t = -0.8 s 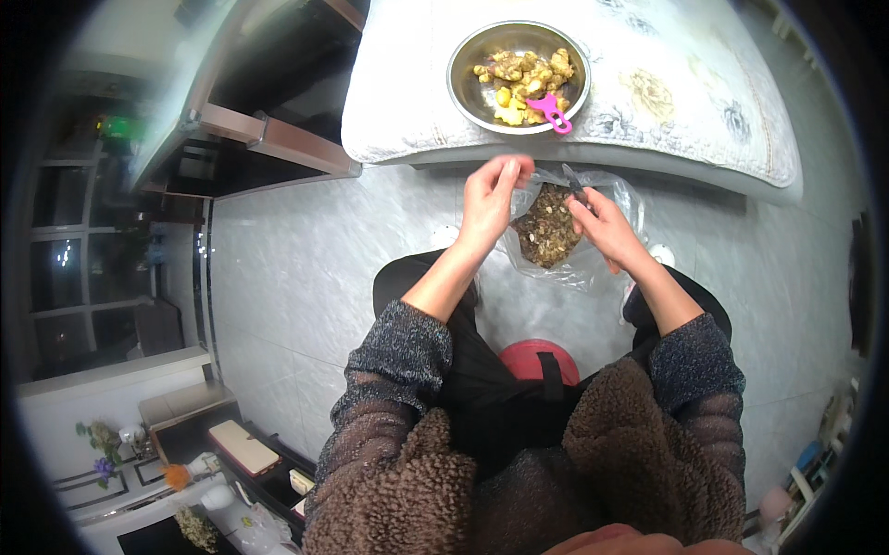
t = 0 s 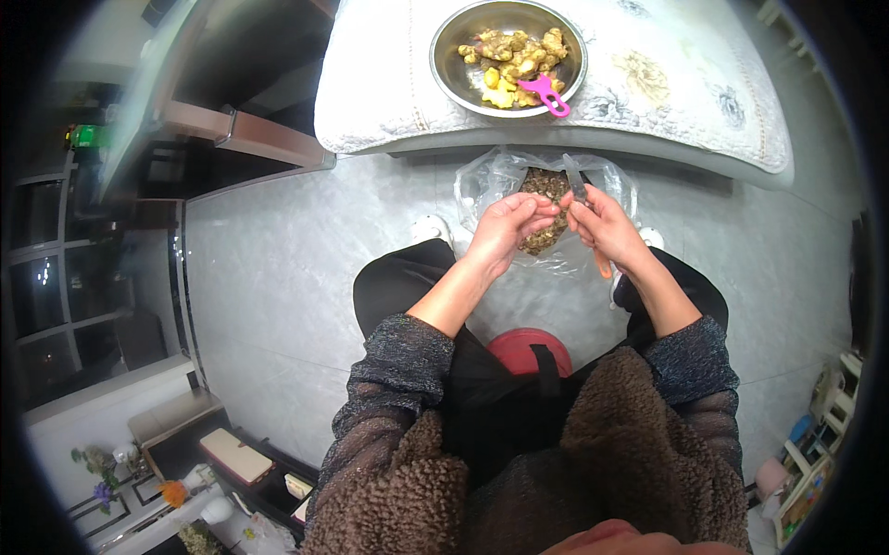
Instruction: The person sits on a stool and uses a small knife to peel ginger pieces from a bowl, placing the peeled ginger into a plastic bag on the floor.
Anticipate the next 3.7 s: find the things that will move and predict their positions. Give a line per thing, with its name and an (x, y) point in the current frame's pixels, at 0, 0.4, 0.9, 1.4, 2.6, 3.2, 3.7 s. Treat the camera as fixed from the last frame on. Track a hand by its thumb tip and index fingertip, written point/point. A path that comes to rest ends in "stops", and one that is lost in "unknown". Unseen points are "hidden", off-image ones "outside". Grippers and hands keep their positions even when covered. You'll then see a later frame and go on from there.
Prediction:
small knife with wooden handle: (588, 212) (594, 200) (589, 196) hidden (541, 206) (535, 210) (531, 215)
left hand: (534, 198)/(549, 201) (541, 205)/(546, 218) (511, 174)/(518, 170) (644, 176)/(672, 168) (556, 236)/(560, 243) (548, 228)/(555, 222) (540, 231)/(544, 236)
right hand: (571, 201)/(565, 204) (576, 192)/(572, 190) (571, 192)/(569, 194) (567, 196)/(567, 195) (577, 203)/(580, 209) (573, 213)/(570, 208) (568, 264)/(569, 254)

